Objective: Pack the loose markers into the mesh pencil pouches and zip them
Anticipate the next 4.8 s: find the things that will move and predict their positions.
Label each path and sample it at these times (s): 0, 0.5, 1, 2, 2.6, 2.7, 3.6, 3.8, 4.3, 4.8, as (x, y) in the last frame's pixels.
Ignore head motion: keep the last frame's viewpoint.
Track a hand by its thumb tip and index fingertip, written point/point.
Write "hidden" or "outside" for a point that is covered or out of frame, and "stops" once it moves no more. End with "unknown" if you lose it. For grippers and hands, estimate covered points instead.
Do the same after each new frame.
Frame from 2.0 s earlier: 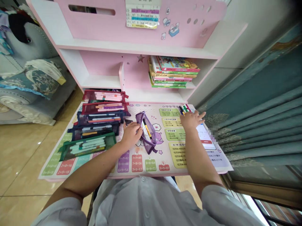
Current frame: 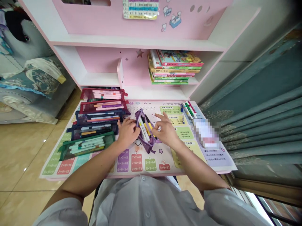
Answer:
blue-capped marker: (182, 110) (182, 110) (182, 110) (182, 110) (152, 123) (150, 123) (144, 124) stops
right hand: (153, 130)/(156, 134) (146, 134)/(148, 137) (148, 125)/(151, 129) (182, 116)/(182, 117) (154, 132)/(157, 136) (152, 133)/(155, 136) (145, 131)/(148, 133) (149, 125)/(152, 128) (189, 112)/(191, 113) (188, 114)/(191, 114)

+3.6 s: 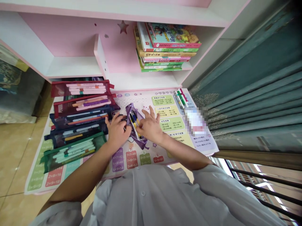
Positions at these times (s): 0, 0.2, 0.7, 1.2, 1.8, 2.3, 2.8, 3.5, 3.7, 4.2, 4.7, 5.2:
gray marker: (177, 100) (177, 100) (177, 100) (177, 100) (176, 99) (152, 111) (136, 121) (137, 121) (137, 121) (137, 121) (137, 121) hidden
white marker with teal band: (180, 100) (180, 100) (180, 100) (180, 100) (180, 100) (180, 100) (180, 100) (180, 100) (180, 100) (178, 97) (169, 100) (142, 116)
right hand: (137, 127)/(140, 130) (141, 121)/(144, 124) (180, 102)/(182, 102) (179, 104)/(182, 103) (179, 103)/(178, 105) (157, 118)/(160, 122) (140, 128)/(143, 131) (159, 105)/(160, 108) (176, 101)/(177, 101) (179, 102)/(180, 102) (171, 105)/(171, 108) (148, 126)/(151, 129)

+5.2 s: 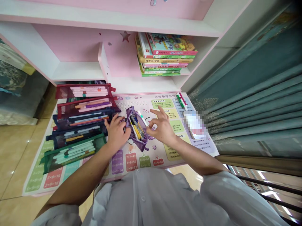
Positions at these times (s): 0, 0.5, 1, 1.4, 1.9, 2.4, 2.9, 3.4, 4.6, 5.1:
white marker with teal band: (143, 118) (135, 124) (134, 125) (134, 124) (134, 124) (134, 124) (134, 124) (134, 124) hidden hidden
green marker: (181, 102) (181, 102) (181, 102) (181, 102) (181, 102) (178, 99) (160, 103) (140, 122) (136, 127) (136, 127)
right hand: (148, 128)/(151, 131) (138, 132)/(141, 134) (136, 130)/(139, 131) (172, 104)/(174, 103) (180, 105)/(183, 103) (179, 105)/(181, 104) (162, 111)/(164, 115) (144, 130)/(147, 133) (143, 121)/(148, 123) (180, 102)/(181, 101)

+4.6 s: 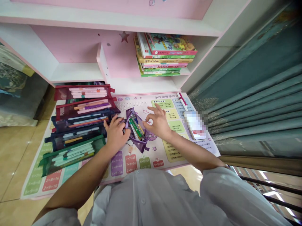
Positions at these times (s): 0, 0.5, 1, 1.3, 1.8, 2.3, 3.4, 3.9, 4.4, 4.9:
white marker with purple band: (182, 102) (182, 102) (181, 100) (181, 100) (168, 101) (148, 112) (136, 129) stops
magenta marker: (183, 99) (183, 99) (183, 99) (183, 99) (183, 99) (183, 99) (183, 99) (181, 98) (181, 99) (171, 99)
right hand: (143, 122)/(147, 124) (180, 103)/(181, 102) (182, 105)/(186, 103) (182, 105)/(185, 103) (171, 106)/(171, 109) (155, 120)/(158, 124) (147, 116)/(152, 119) (180, 101)/(185, 100) (182, 102)/(186, 101) (172, 105)/(173, 107)

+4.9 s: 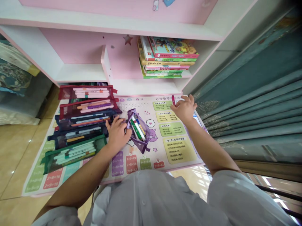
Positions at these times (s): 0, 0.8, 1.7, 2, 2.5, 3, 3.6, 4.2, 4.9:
purple mesh pencil pouch: (138, 131) (138, 131) (138, 131) (138, 131) (136, 133) (134, 132) (139, 126) (134, 124) (135, 122)
magenta marker: (173, 100) (145, 123) (138, 127) (140, 132) (140, 132) (140, 132) hidden hidden hidden
left hand: (127, 128)/(128, 131) (127, 128)/(128, 131) (127, 128)/(129, 131) (126, 129)/(129, 129) (123, 127)/(127, 126) (133, 138)/(129, 132) (123, 130)/(121, 134) (160, 117)/(153, 122) (161, 122)/(159, 124)
right hand: (173, 107)/(174, 109) (147, 129)/(151, 133) (139, 125)/(141, 128) (145, 114)/(140, 110) (141, 115)/(138, 116) (150, 119)/(150, 121) (158, 125)/(160, 127) stops

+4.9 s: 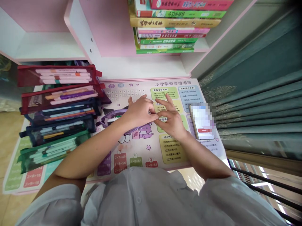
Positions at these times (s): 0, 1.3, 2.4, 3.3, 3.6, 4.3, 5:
left hand: (157, 117)/(153, 120) (147, 117)/(147, 122) (145, 120)/(145, 126) (150, 122)/(153, 123) (151, 120)/(152, 123) (151, 120)/(146, 121) (148, 117)/(147, 123)

